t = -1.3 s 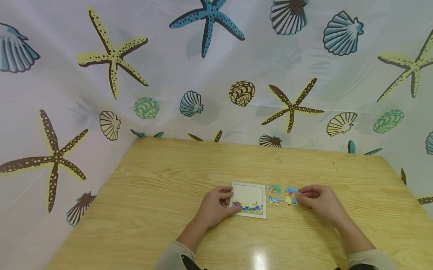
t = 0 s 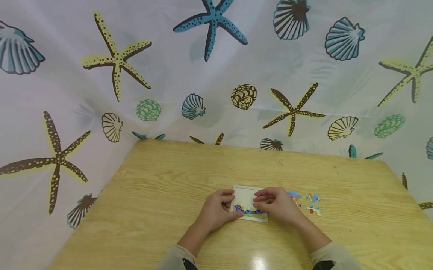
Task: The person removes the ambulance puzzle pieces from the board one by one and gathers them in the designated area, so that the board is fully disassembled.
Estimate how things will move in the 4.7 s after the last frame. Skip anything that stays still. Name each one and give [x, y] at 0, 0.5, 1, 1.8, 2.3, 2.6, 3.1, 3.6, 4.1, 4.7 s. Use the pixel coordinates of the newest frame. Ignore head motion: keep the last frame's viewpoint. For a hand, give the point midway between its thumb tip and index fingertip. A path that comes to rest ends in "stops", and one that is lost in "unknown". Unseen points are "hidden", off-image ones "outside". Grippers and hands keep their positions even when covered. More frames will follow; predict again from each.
puzzle piece with purple patch: [239, 208] [239, 208] [239, 209] [244, 208] [258, 206] [269, 206] [276, 213] [275, 218] stops
right hand: [239, 193] [229, 194] [227, 195] [231, 196] [243, 195] [253, 197] [261, 202] [259, 207] [258, 203] [243, 199]

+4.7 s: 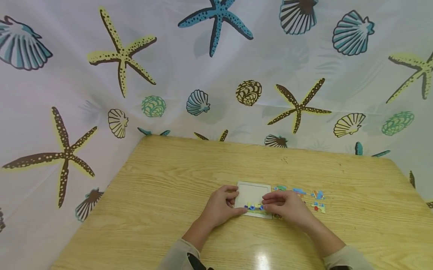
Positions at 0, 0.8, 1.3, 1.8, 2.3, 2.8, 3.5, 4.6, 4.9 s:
puzzle piece with dark blue stripe: [252, 208] [252, 208] [253, 208] [265, 209] [282, 211] [295, 215] [295, 213] hidden hidden
right hand: [247, 195] [241, 197] [240, 198] [250, 197] [265, 200] [275, 203] [281, 203] [253, 197] [247, 198]

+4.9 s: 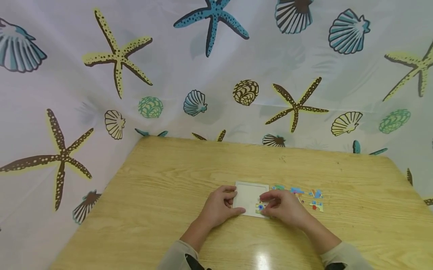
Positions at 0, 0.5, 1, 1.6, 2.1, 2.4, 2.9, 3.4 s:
green puzzle piece with blue wheel: [260, 208] [263, 207] [270, 208] [294, 209] [309, 211] [316, 215] stops
right hand: [245, 198] [248, 194] [256, 194] [278, 195] [292, 198] [297, 201] [299, 204] [296, 196]

